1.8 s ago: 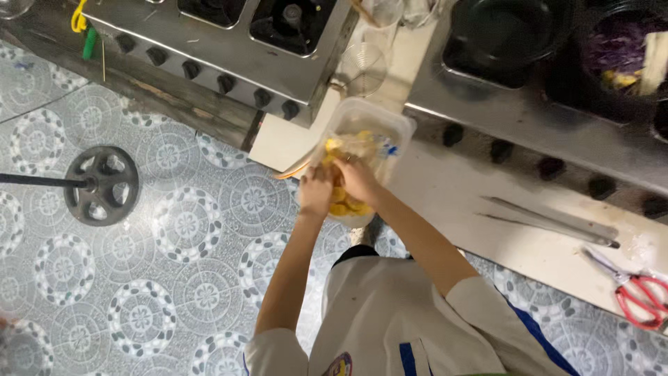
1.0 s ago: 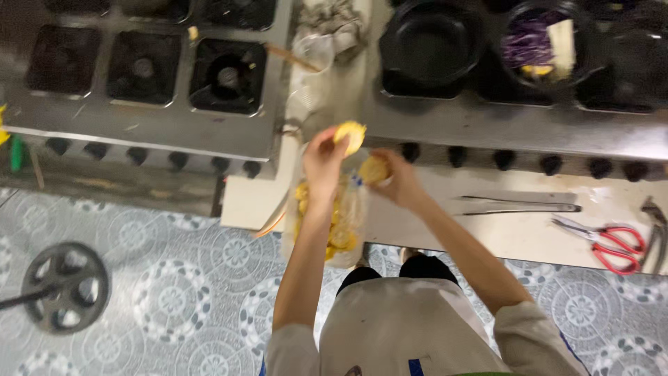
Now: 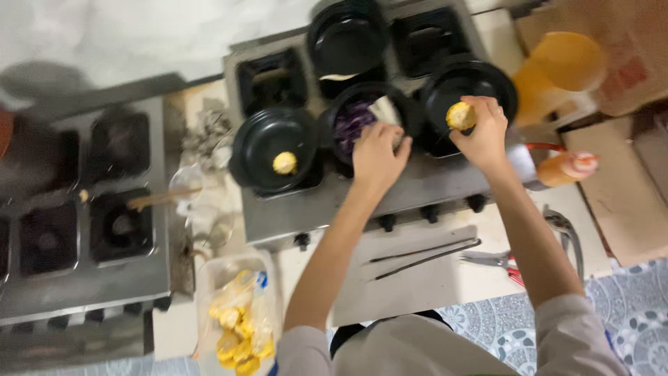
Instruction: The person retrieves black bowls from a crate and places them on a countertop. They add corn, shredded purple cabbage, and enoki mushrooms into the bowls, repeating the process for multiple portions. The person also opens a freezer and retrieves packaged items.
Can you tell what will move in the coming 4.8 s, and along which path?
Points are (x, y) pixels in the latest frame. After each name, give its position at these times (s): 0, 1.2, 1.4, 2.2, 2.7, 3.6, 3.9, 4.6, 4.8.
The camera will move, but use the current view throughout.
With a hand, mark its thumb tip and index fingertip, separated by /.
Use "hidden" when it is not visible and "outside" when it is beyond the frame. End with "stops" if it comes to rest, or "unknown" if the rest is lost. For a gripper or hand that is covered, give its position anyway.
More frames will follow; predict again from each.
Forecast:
red colander of shredded cabbage: hidden outside outside outside outside (636, 261) (498, 222) (452, 217) (451, 218)
handful of shredded purple cabbage: hidden hidden hidden hidden outside (594, 188) (493, 90) (422, 97) (427, 96)
left hand: (408, 139)/(399, 133) (588, 296)/(565, 272) (638, 294)/(615, 271) outside outside (549, 312)/(506, 291) (472, 278)/(440, 264) (449, 302)/(428, 287) (451, 304)/(423, 290)
right hand: (457, 130)/(464, 102) (628, 253)/(631, 233) outside outside outside (614, 219)/(590, 186) (506, 98)/(486, 73) (435, 102)/(422, 81) (439, 79)/(431, 75)

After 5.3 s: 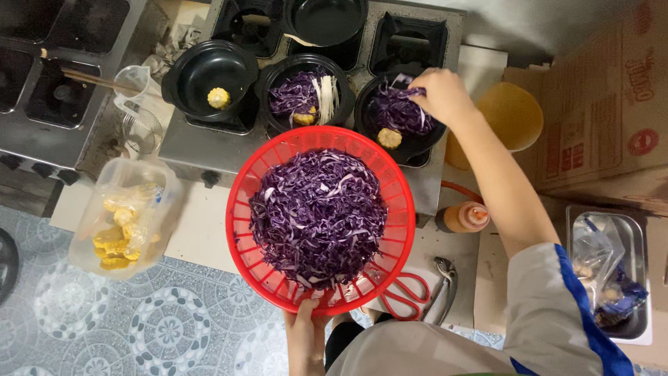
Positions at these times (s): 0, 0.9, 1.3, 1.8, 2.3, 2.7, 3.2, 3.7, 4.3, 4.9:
red colander of shredded cabbage: (320, 219) (241, 220) (127, 219) (71, 180) (65, 159) (59, 149) (50, 147) (65, 150) (78, 148) (82, 148)
handful of shredded purple cabbage: hidden hidden (216, 199) (145, 123) (238, 58) (233, 73) (239, 77) (246, 83) (203, 66) (188, 72)
left hand: (313, 302)/(302, 280) (275, 286)/(257, 265) (207, 278)/(193, 257) (174, 249)/(164, 231) (168, 246)/(158, 233) (165, 240)/(157, 228) (161, 242)/(153, 228) (164, 246)/(159, 234) (172, 243)/(162, 230) (178, 243)/(173, 229)
right hand: (413, 99)/(412, 89) (301, 245)/(253, 218) (227, 207)/(218, 201) (149, 141)/(138, 122) (234, 61)/(227, 43) (244, 80)/(229, 53) (254, 82)/(243, 67) (249, 77)/(244, 66) (194, 46)/(182, 29) (149, 160)/(138, 148)

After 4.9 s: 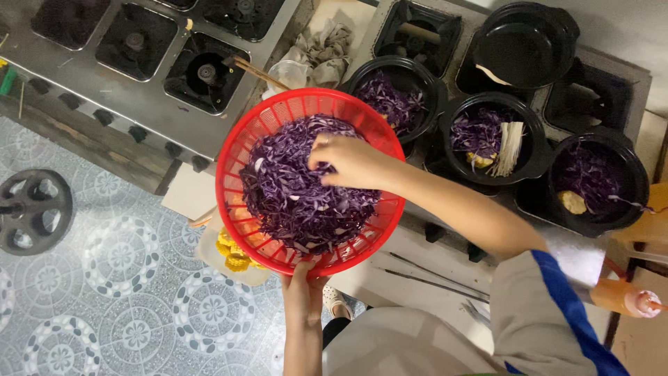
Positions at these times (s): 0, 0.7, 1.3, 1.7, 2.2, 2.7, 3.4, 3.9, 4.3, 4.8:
red colander of shredded cabbage: (310, 182) (285, 192) (302, 189) (303, 190) (308, 200) (357, 260) outside outside outside outside
handful of shredded purple cabbage: (390, 101) (375, 91) (385, 95) stops
left hand: (310, 263)/(300, 244) (293, 268)/(283, 248) (306, 264)/(294, 245) (310, 262)/(295, 244) (309, 278)/(294, 258) (322, 345)/(312, 306) outside outside outside (657, 373)/(648, 360)
right hand: (321, 183)/(313, 169) (379, 115)/(376, 112) (409, 118)/(405, 113) (407, 105)/(402, 103) (398, 122)/(395, 116) (433, 253)/(438, 237) outside outside outside outside

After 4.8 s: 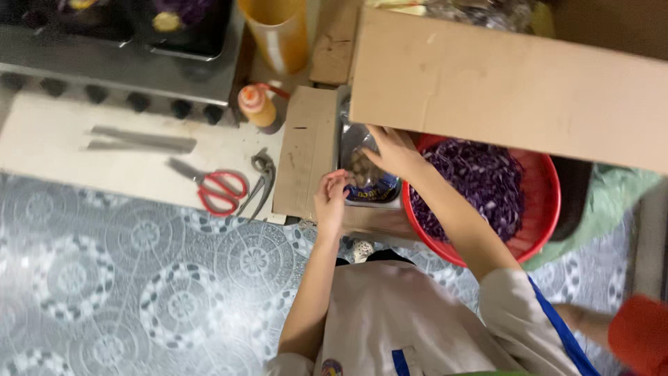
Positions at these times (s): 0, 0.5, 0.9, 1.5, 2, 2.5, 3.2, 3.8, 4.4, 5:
clear and blue bag of meatballs: (367, 167) (353, 153) (306, 179) (203, 210) (132, 166) (78, 103) (51, 108) (27, 118) (79, 143) (107, 127)
handful of small beige meatballs: hidden hidden hidden hidden hidden outside outside (55, 24) outside outside
left hand: (341, 179)/(343, 174) (329, 187)/(322, 179) (280, 205)/(304, 173) (150, 236)/(179, 203) (79, 179)/(115, 154) (25, 110)/(61, 88) outside/(16, 103) outside/(3, 103) (42, 124)/(77, 117) (71, 111)/(108, 109)
right hand: (367, 151)/(366, 118) (369, 152)/(365, 143) (298, 156)/(303, 150) (146, 218)/(137, 221) (101, 183)/(87, 174) outside outside (50, 9)/(44, 3) outside (64, 135)/(62, 100)

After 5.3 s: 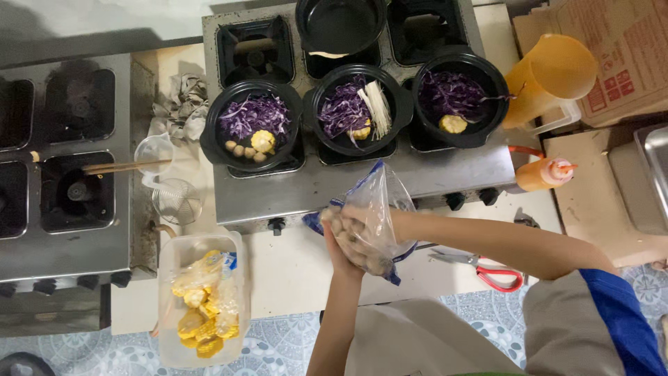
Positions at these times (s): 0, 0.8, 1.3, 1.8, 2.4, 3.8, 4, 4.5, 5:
clear and blue bag of meatballs: (365, 225) (345, 219) (345, 227) (344, 241) (355, 246) (310, 213) (319, 207) (393, 220) (435, 198)
handful of small beige meatballs: (350, 217) (372, 100) (343, 140) stops
left hand: (321, 223)/(348, 206) (288, 237)/(310, 211) (290, 244)/(311, 221) (295, 244)/(317, 221) (311, 245)/(333, 225) (261, 237)/(277, 203) (265, 228)/(284, 195) (342, 200)/(366, 186) (371, 186)/(400, 170)
right hand: (373, 247)/(356, 241) (361, 115)/(361, 120) (341, 131)/(331, 128) (347, 250)/(339, 248) (351, 269)/(337, 260) (342, 117)/(339, 123) (358, 136)/(356, 139) (389, 230)/(372, 208) (414, 200)/(402, 175)

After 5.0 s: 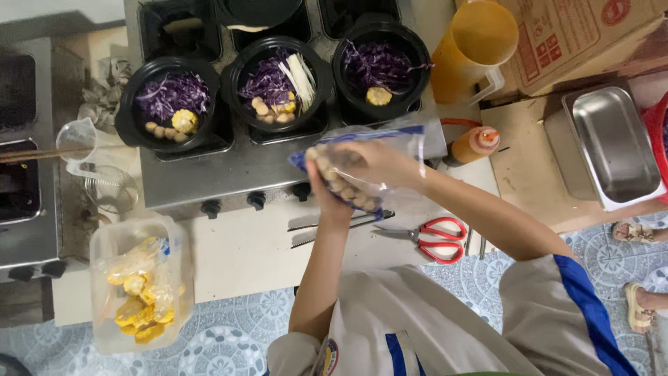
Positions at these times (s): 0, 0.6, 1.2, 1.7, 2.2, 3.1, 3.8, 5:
clear and blue bag of meatballs: (360, 169) (360, 161) (331, 175) (337, 182) (395, 218) outside (651, 159) hidden
handful of small beige meatballs: (339, 160) (350, 141) (361, 87) (358, 91) (358, 91) (358, 91) (358, 91) hidden
clear enoki mushroom packet with blue label: (148, 261) (148, 261) (148, 261) (148, 261) (148, 261) (148, 261) (148, 261) (161, 234)
left hand: (304, 161)/(334, 144) (309, 163)/(334, 144) (278, 190)/(300, 165) (284, 193)/(306, 168) (344, 205)/(368, 191) (580, 199)/(570, 182) (418, 190)/(420, 182) (157, 255)/(152, 254)
right hand: (345, 173)/(335, 148) (339, 164)/(336, 150) (355, 72)/(347, 80) (379, 102)/(374, 97) (419, 195)/(413, 187) outside (443, 190)/(442, 173) (163, 223)/(159, 218)

